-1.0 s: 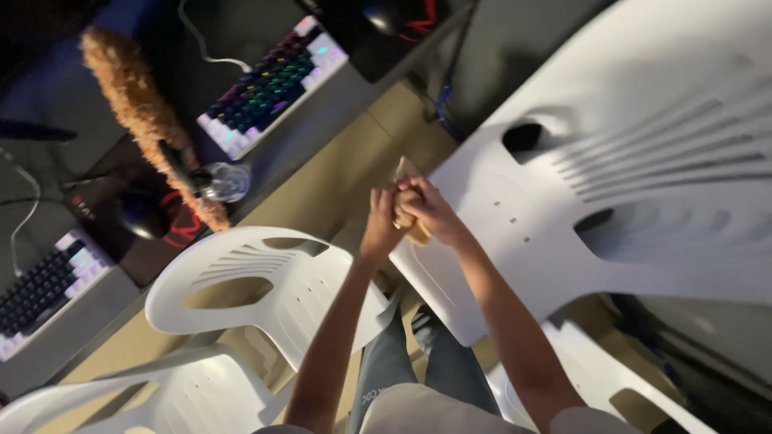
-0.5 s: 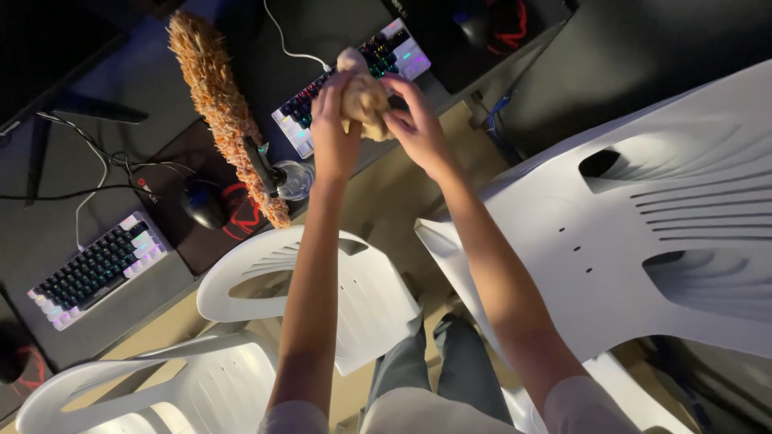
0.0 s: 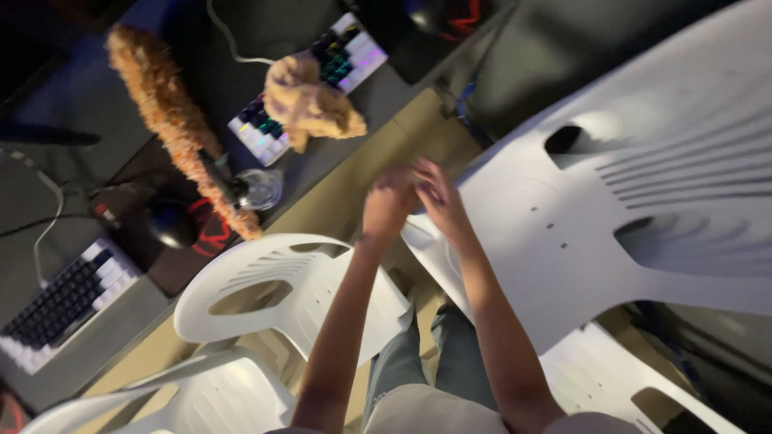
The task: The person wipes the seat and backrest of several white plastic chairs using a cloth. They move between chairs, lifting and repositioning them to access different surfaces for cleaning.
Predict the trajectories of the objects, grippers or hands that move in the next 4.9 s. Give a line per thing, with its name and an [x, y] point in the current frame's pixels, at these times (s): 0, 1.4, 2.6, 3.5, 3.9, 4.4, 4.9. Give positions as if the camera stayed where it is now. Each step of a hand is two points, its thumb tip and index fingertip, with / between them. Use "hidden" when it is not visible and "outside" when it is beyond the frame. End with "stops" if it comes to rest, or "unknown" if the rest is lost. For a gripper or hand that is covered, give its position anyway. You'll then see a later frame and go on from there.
white plastic chair: [587, 203] [559, 204] [663, 263] [453, 409] outside outside outside
left hand: [409, 185]/[410, 168] [475, 216]/[441, 179] [525, 341]/[470, 282] outside outside outside outside
right hand: [420, 189]/[421, 162] [555, 295]/[552, 296] [682, 419]/[663, 393] outside outside outside outside

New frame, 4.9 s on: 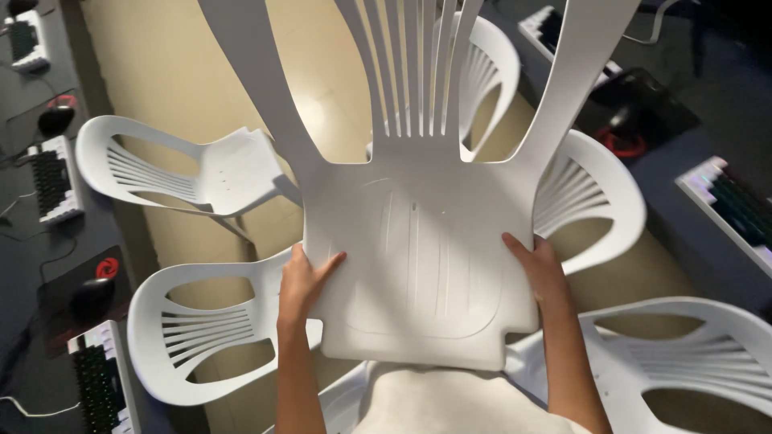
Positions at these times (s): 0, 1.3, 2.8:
white plastic chair: [416, 175] outside [401, 70]
left hand: [344, 255]/[310, 251] outside [360, 63]/[356, 48]
right hand: [505, 238]/[506, 233] [366, 27]/[375, 40] [398, 106]/[401, 122]

